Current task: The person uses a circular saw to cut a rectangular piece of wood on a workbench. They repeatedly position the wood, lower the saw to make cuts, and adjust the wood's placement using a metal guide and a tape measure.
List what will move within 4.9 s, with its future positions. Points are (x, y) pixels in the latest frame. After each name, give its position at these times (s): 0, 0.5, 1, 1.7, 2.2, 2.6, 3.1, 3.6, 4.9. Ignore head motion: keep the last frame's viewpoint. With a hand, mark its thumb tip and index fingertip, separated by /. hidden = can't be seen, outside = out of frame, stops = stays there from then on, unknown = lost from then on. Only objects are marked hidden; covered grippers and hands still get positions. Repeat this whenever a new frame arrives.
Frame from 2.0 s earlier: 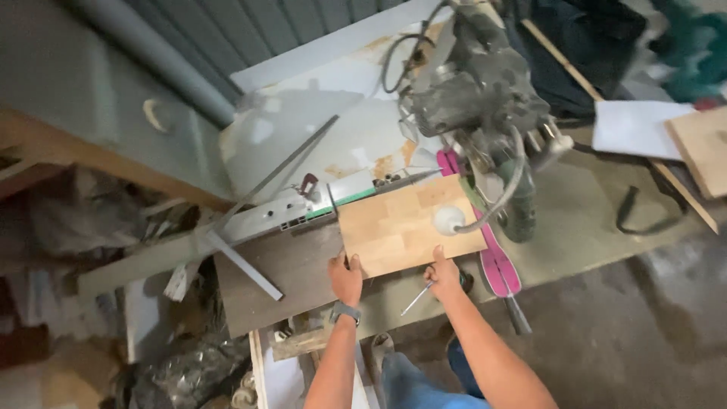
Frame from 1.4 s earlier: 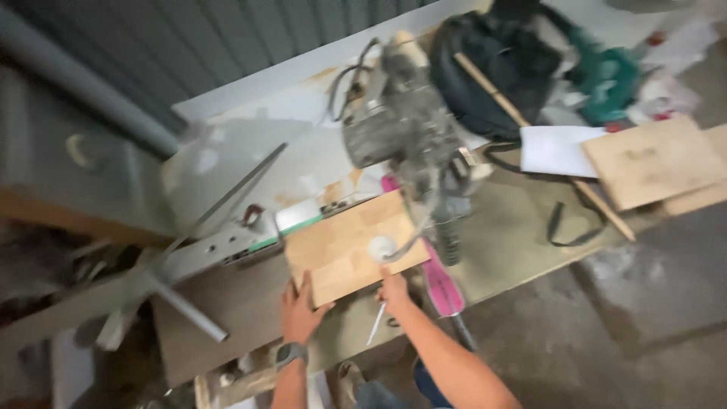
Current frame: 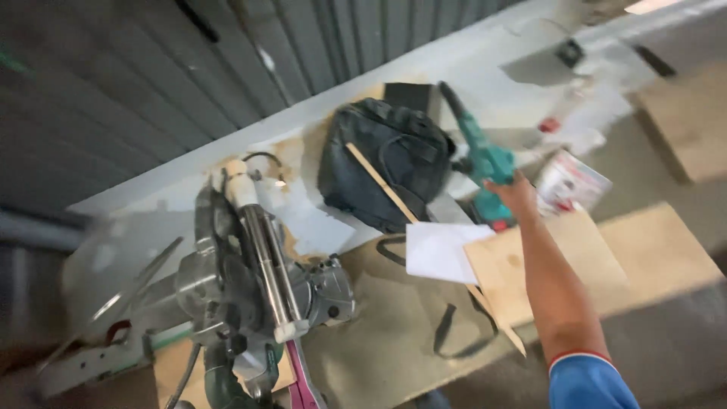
teal cordless blower: (483, 159) (502, 271) (524, 399) outside outside outside (47, 260) (96, 253) (90, 285)
silver pen: hidden hidden hidden hidden hidden hidden (234, 399) (187, 385) outside

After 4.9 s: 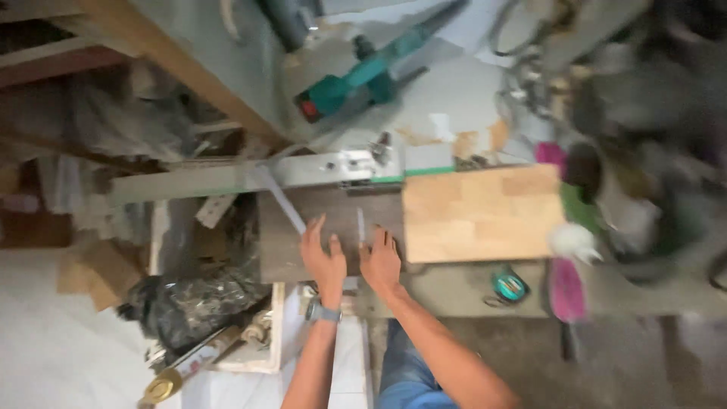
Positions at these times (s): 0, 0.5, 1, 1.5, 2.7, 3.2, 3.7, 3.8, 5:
gray sliding miter saw head with green handle: (647, 125) (661, 104) (670, 139) (688, 216) (691, 213) (685, 217) (678, 221) (679, 221) (698, 185)
left hand: (333, 235)/(324, 217) (464, 259)/(463, 220) (464, 254)/(461, 218) (457, 254)/(447, 213) (485, 253)/(477, 217) (487, 254)/(477, 215) (488, 254)/(477, 216) (488, 254)/(476, 216) (480, 252)/(464, 218)
right hand: (366, 248)/(377, 230) (642, 241)/(711, 188) (665, 271)/(710, 227) (667, 353)/(708, 301) (660, 358)/(707, 301) (665, 343)/(705, 298) (655, 347)/(691, 301) (654, 346)/(692, 303) (670, 323)/(701, 260)

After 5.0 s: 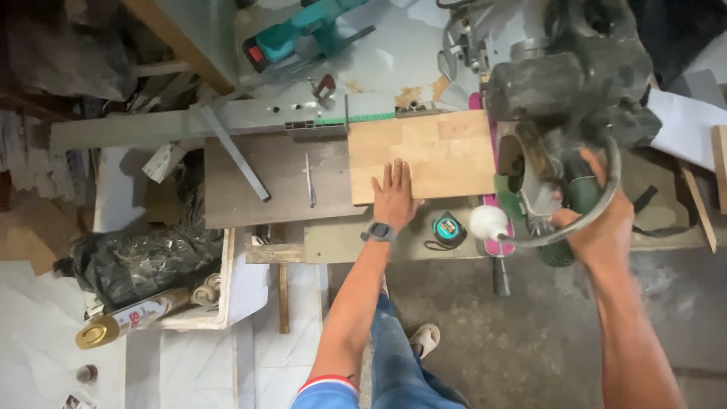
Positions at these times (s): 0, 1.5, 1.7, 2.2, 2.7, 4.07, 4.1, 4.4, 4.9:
light rectangular wooden board: (421, 157) (454, 186) (491, 189) (563, 149) (576, 143) (572, 153) (573, 153) (575, 145) (588, 141)
gray sliding miter saw head with green handle: (574, 85) (554, 34) (554, 34) (554, 34) (554, 34) (554, 34) (554, 34) (554, 34) (578, 32)
left hand: (421, 200)/(405, 165) (422, 214)/(417, 215) (463, 220)/(452, 222) (509, 191)/(505, 204) (503, 192)/(486, 180) (501, 191)/(491, 185) (502, 191)/(493, 184) (523, 202)/(517, 195) outside
right hand: (557, 217)/(580, 155) (545, 221)/(569, 205) (559, 202)/(555, 202) (615, 171)/(610, 165) (587, 194)/(586, 148) (566, 172)/(535, 159) (565, 172)/(534, 158) (562, 166)/(534, 158) (569, 162)/(565, 140)

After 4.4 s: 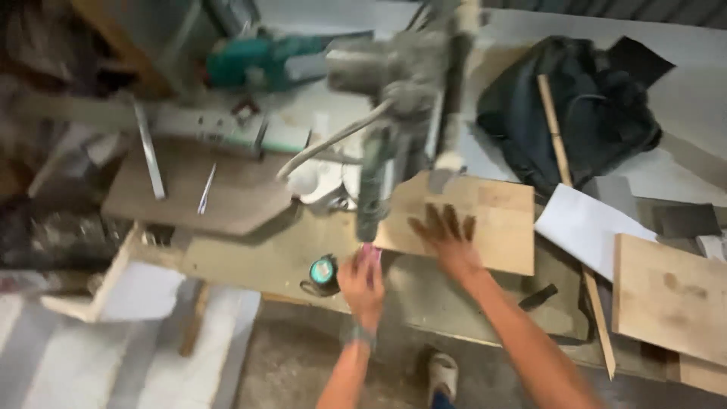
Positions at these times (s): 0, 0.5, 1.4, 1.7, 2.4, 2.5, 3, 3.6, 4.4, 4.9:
gray sliding miter saw head with green handle: (403, 80) (413, 102) (416, 93) (421, 107) (391, 131) (393, 133) (399, 145) (407, 150) (398, 196) (389, 212)
left hand: (378, 266)/(375, 257) (452, 54)/(446, 7) (460, 61)/(438, 5) (410, 138)/(403, 79) (393, 174)/(376, 136) (390, 182)/(374, 136) (380, 197)/(377, 151) (384, 221)/(376, 176) (371, 282)/(358, 236) (367, 307)/(347, 262)
right hand: (445, 243)/(413, 226) (449, 239)/(432, 212) (454, 242)/(433, 215) (449, 248)/(428, 217) (460, 250)/(423, 219) (460, 250)/(422, 220) (451, 249)/(422, 222) (436, 233)/(435, 222) (437, 255)/(427, 215) (434, 262)/(427, 220)

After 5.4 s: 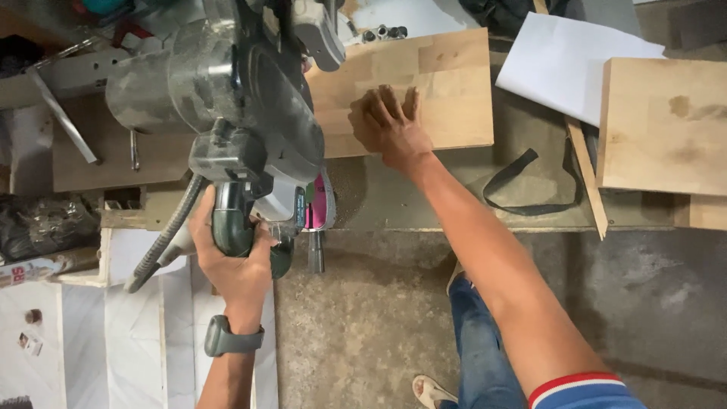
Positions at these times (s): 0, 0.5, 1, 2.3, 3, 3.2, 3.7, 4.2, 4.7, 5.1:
gray sliding miter saw head with green handle: (233, 108) (230, 87) (226, 89) (224, 85) (224, 95) (225, 105) (231, 121) (243, 132) (249, 120) (243, 79)
left hand: (259, 224)/(201, 187) (254, 217)/(204, 175) (248, 223)/(189, 172) (252, 221)/(191, 168) (249, 228)/(190, 179) (248, 234)/(189, 190) (258, 239)/(202, 204) (271, 243)/(219, 216) (274, 228)/(223, 206) (270, 190)/(218, 164)
right hand: (389, 147)/(367, 113) (391, 132)/(365, 102) (387, 140)/(353, 114) (381, 139)/(357, 118) (382, 139)/(351, 109) (379, 140)/(355, 103) (381, 146)/(357, 106) (386, 151)/(362, 111) (387, 150)/(365, 116) (383, 145)/(365, 115)

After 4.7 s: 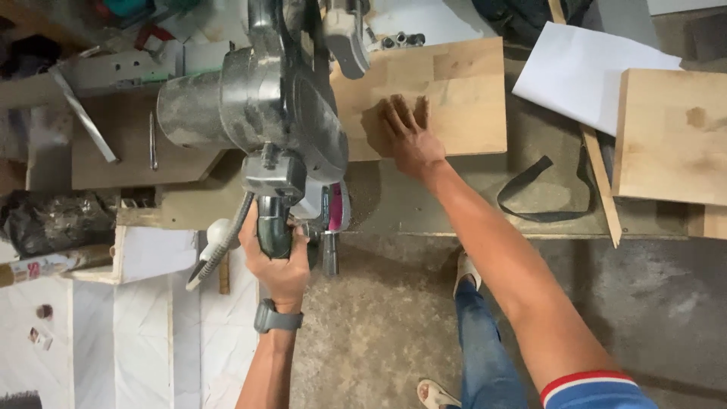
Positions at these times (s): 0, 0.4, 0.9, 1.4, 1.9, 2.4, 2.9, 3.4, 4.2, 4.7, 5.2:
light rectangular wooden board: (416, 101) (415, 102) (414, 100) (413, 99) (414, 105) (418, 110) (415, 113) (447, 177) (205, 147) (213, 104) (251, 117)
gray sliding miter saw head with green handle: (273, 119) (269, 79) (269, 16) outside outside outside outside stops
thin wooden offcut strip: hidden hidden hidden hidden hidden hidden hidden (323, 118) (219, 234) (217, 184) (214, 175)
left hand: (294, 226)/(246, 203) (291, 189)/(243, 161) (293, 137)/(250, 103) (292, 108)/(248, 66) (277, 95)/(226, 33) (223, 21)/outside (241, 204)/(250, 201) (304, 154)/(306, 161) (197, 241)/(205, 248) (174, 184)/(187, 183) (195, 150)/(205, 161)
right hand: (401, 152)/(381, 117) (397, 146)/(380, 116) (398, 139)/(381, 115) (400, 145)/(382, 117) (402, 142)/(379, 116) (400, 142)/(383, 118) (417, 154)/(378, 117) (463, 226)/(416, 175) (231, 199)/(175, 160) (230, 134)/(184, 121) (252, 157)/(214, 135)

